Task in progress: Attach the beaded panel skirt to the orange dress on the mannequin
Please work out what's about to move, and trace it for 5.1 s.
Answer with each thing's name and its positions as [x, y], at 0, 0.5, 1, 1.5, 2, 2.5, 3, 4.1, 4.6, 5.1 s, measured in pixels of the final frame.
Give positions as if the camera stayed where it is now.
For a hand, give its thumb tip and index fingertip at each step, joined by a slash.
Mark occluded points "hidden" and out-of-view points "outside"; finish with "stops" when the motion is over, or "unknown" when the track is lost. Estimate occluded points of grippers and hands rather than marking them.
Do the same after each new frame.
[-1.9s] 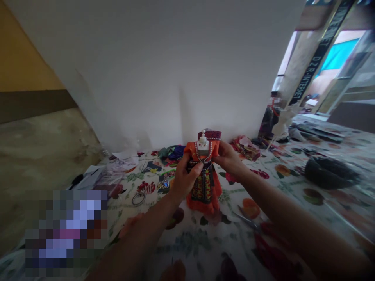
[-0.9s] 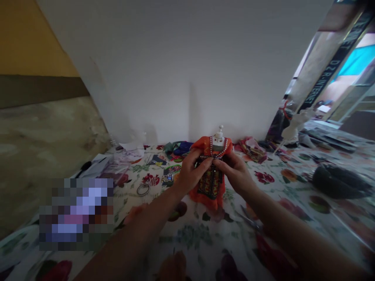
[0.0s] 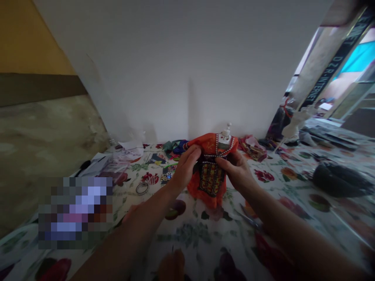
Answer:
left hand: [199, 149]/[200, 159] [202, 157]/[204, 158] [191, 150]/[202, 154] [201, 157]/[207, 147] [204, 158]/[210, 156] [196, 154]/[204, 145] [198, 162]/[200, 160] [201, 152]/[204, 151] [206, 152]/[208, 149] [209, 156]/[209, 153]
right hand: [216, 158]/[216, 149] [218, 157]/[217, 149] [219, 157]/[217, 149] [218, 158]/[218, 149] [218, 158]/[218, 150] [219, 157]/[219, 150] [219, 157]/[219, 151] [216, 161]/[215, 151] [215, 164]/[214, 155] [213, 167]/[211, 157]

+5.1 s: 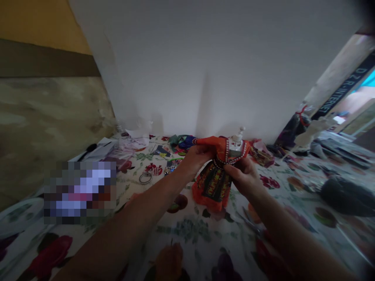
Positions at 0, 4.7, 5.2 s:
small mannequin in orange dress: [220, 168] [221, 229] [222, 231]
dark beaded panel skirt: [215, 180] [217, 215] [217, 218]
left hand: [220, 154]/[220, 151] [209, 245]/[222, 247] [205, 250]/[223, 253]

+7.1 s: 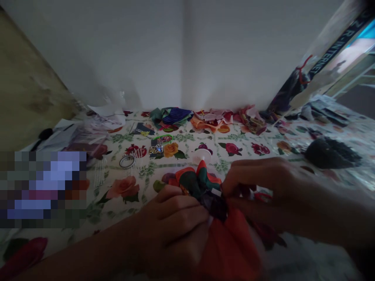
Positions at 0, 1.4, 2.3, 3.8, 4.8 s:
dark beaded panel skirt: [215, 205] [214, 202] [209, 205] [208, 204] [208, 202]
left hand: [191, 237]/[204, 231] [196, 241]/[209, 235] [195, 236]/[210, 234] [199, 236]/[208, 234] [195, 237]/[207, 233]
right hand: [234, 205]/[230, 207] [239, 199]/[234, 200] [222, 201]/[209, 206] [227, 201]/[220, 207] [234, 218]/[225, 196]

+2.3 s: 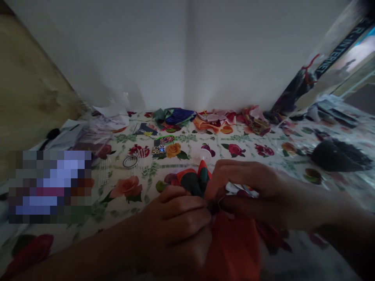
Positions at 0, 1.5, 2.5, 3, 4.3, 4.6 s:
small mannequin in orange dress: [220, 222] [218, 223] [219, 218] [220, 220] hidden [230, 222]
dark beaded panel skirt: [213, 207] [212, 206] [211, 204] [211, 204] hidden [222, 195]
right hand: [226, 204]/[212, 208] [231, 204]/[224, 210] [237, 221]/[228, 198] [243, 225]/[233, 201] [254, 185]/[252, 187] [249, 203]/[237, 204]

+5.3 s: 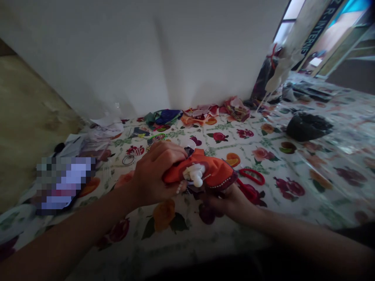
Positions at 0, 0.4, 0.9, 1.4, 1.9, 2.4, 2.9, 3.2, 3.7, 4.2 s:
small mannequin in orange dress: [198, 167] [195, 161] [191, 156] [189, 162] [188, 177] [191, 183] [189, 187] stops
dark beaded panel skirt: [190, 174] [193, 182] [193, 176] [183, 151] [182, 162] [186, 168] [186, 173] [189, 174] [188, 174] [186, 172]
left hand: [190, 177]/[190, 164] [185, 171]/[186, 157] [181, 168]/[181, 154] [183, 177]/[180, 163] [179, 191]/[184, 177] [178, 191]/[188, 190] [181, 189]/[185, 189] [181, 189]/[186, 192] [181, 186]/[184, 191] [180, 182]/[183, 189]
right hand: [200, 199]/[205, 202] [211, 180]/[211, 176] [215, 159]/[215, 153] [209, 154]/[206, 148] [219, 162]/[213, 160] [203, 165]/[202, 162] [194, 172]/[190, 175] [187, 172]/[186, 173] [188, 175]/[181, 172] [186, 174]/[181, 171]

